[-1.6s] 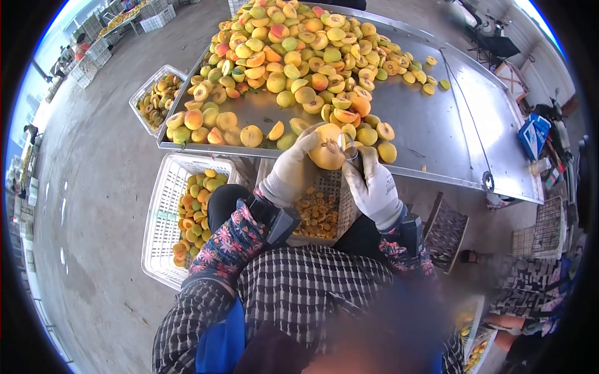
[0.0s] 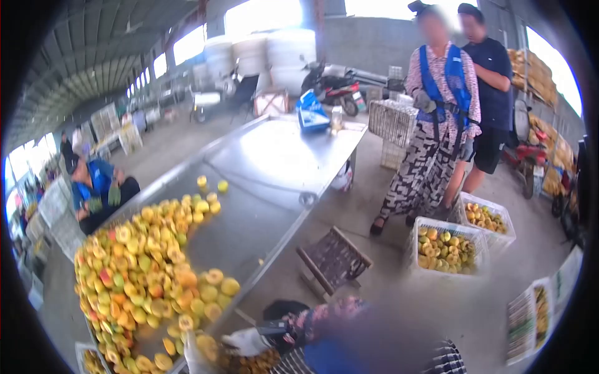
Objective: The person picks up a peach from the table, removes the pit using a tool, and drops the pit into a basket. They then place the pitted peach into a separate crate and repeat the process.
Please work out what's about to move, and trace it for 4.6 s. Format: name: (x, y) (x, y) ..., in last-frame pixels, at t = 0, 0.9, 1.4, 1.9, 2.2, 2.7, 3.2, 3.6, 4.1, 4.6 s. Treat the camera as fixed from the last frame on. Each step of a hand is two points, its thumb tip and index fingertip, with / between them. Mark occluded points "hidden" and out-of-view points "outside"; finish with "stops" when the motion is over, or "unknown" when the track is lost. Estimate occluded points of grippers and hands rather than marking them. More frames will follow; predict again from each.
metal pitting tool: hidden hidden (218, 346) (219, 340) (222, 347) (248, 355) (244, 354) (204, 329) (212, 335) (215, 340)
yellow-orange peach half: (207, 348) (198, 338) (205, 339) (209, 330) (203, 338) hidden hidden hidden hidden hidden
yellow peach half: hidden hidden hidden (185, 321) (185, 321) (185, 321) (188, 316) (188, 330) (195, 335) (200, 338)
left hand: (187, 330)/(200, 335) (187, 340)/(185, 331) (182, 329)/(194, 324) (194, 327)/(195, 321) (180, 335)/(194, 326) (150, 373)/(136, 368) (191, 315)/(178, 311) (167, 322)/(179, 316) (174, 328)/(186, 324) (178, 331)/(192, 327)
right hand: (227, 348)/(225, 342) (223, 354)/(223, 349) (228, 355)/(225, 349) (227, 347)/(225, 344) (226, 350)/(228, 354) (259, 356)/(249, 350) (256, 354)/(242, 344) (216, 337)/(208, 323) (222, 345)/(215, 332) (227, 349)/(222, 338)

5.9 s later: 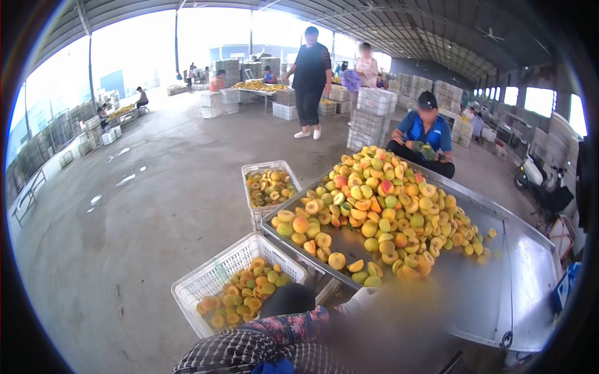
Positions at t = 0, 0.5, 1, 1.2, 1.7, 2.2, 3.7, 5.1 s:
metal pitting tool: hidden hidden hidden hidden (353, 314) (353, 318) hidden (370, 289)
orange peach half: (356, 266) (356, 266) (356, 266) (356, 266) (356, 266) (356, 266) hidden (371, 278)
left hand: (390, 286)/(391, 301) (373, 293)/(372, 305) (370, 295)/(369, 306) (370, 295)/(369, 306) (364, 287)/(366, 303) (367, 290)/(368, 304) (360, 268)/(362, 260) (363, 259)/(375, 264)
right hand: (367, 327)/(380, 312) (356, 333)/(352, 322) (355, 331)/(357, 321) (352, 329)/(357, 321) (343, 322)/(349, 318) (354, 317)/(352, 324) (345, 351)/(356, 339) (365, 300)/(376, 291)

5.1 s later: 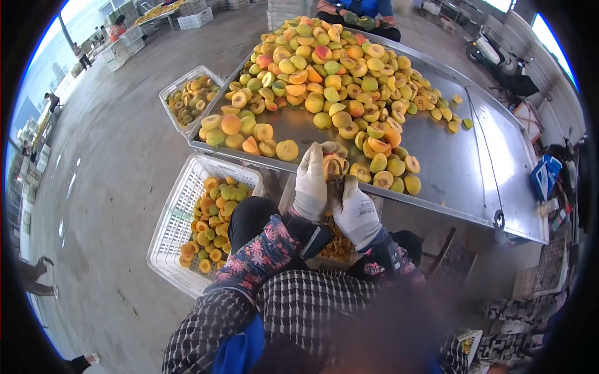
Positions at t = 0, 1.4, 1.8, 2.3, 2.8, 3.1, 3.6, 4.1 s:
metal pitting tool: (338, 181) (354, 220) (349, 232) (341, 235) (370, 186) (362, 176) (364, 189) (359, 201)
orange peach half: (334, 166) (356, 197) hidden hidden hidden hidden hidden hidden
yellow-green peach half: (335, 149) (335, 149) (335, 149) (338, 150) (346, 149) (357, 161) (359, 176) (361, 187)
left hand: (315, 146)/(334, 147) (351, 166)/(360, 182) (275, 144)/(271, 142) (339, 145)/(321, 142) (340, 129)/(351, 126) (348, 134)/(365, 142) (350, 145)/(370, 153) (365, 157)/(374, 175)
right hand: (335, 198)/(345, 181) (363, 213)/(351, 226) (353, 243)/(351, 231) (345, 246)/(348, 228) (367, 205)/(373, 188) (360, 190)/(369, 176) (359, 209)/(364, 194) (355, 213)/(353, 211)

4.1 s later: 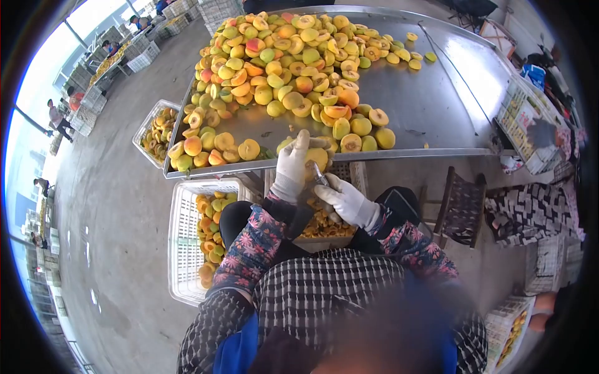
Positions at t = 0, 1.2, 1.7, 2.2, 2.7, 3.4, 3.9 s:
metal pitting tool: (319, 176) (327, 210) (327, 211) (306, 157) (318, 160) (329, 158) (331, 165)
green-skinned peach half: (284, 148) (284, 148) (289, 145) (287, 147) (301, 153) (312, 163) (320, 171)
left hand: (304, 131)/(325, 145) (257, 140)/(252, 131) (294, 148)/(295, 131) (263, 130)/(285, 126) (288, 144)/(297, 130) (304, 144)/(317, 139) (320, 155)/(334, 155)
right hand: (318, 189)/(317, 187) (332, 220)/(338, 214) (331, 220)/(338, 214) (310, 175)/(316, 164) (317, 168)/(323, 155) (325, 173)/(330, 155) (327, 178)/(333, 161)

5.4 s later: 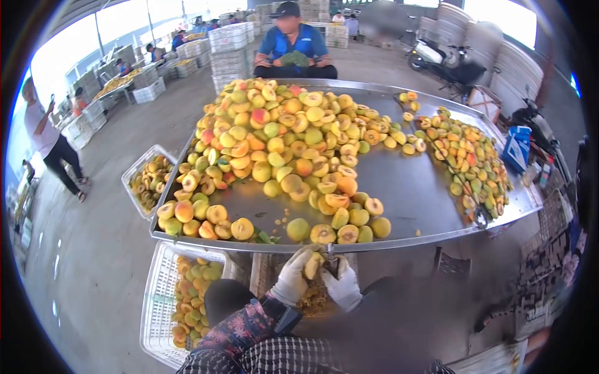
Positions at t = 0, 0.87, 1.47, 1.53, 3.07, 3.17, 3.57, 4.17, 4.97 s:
metal pitting tool: (329, 261) (336, 270) (340, 276) (340, 275) hidden hidden (348, 276) (319, 270) hidden
green-skinned peach half: (314, 265) (309, 274) hidden hidden hidden hidden (325, 277) (311, 264) hidden
left hand: (307, 253)/(318, 247) (306, 263)/(317, 265) (333, 276)/(338, 282) (339, 276)/(343, 282) unknown
right hand: (322, 270)/(329, 262) (321, 285)/(323, 274) (333, 290)/(335, 285) (333, 288)/(336, 285) unknown

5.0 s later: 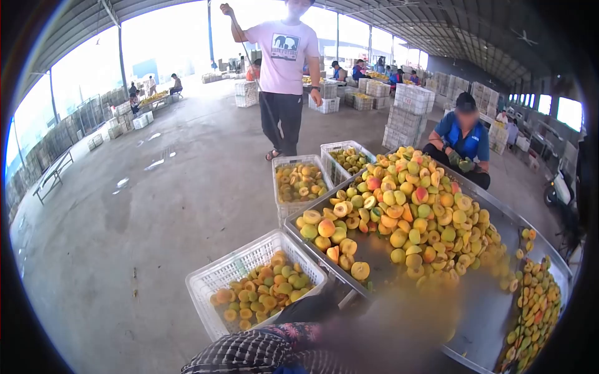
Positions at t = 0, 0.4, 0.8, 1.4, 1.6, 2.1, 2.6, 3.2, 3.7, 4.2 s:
metal pitting tool: hidden hidden hidden hidden (392, 328) (396, 326) (395, 328) (393, 331) (373, 354) (367, 349)
left hand: (402, 302)/(405, 306) (406, 299)/(403, 307) (406, 308)/(404, 311) (399, 299)/(400, 301) (407, 308)/(409, 312) (406, 304)/(409, 311) (408, 317)/(408, 317) (406, 303)/(410, 310) (356, 263)/(355, 254) (412, 321)/(417, 306)
right hand: (380, 334)/(389, 322) (383, 331)/(391, 323) (380, 334)/(386, 326) (383, 331)/(390, 319) (383, 336)/(385, 330) (389, 334)/(384, 341) (384, 336)/(381, 335) (385, 338)/(388, 336) (372, 361)/(380, 354) (366, 359)/(375, 359)

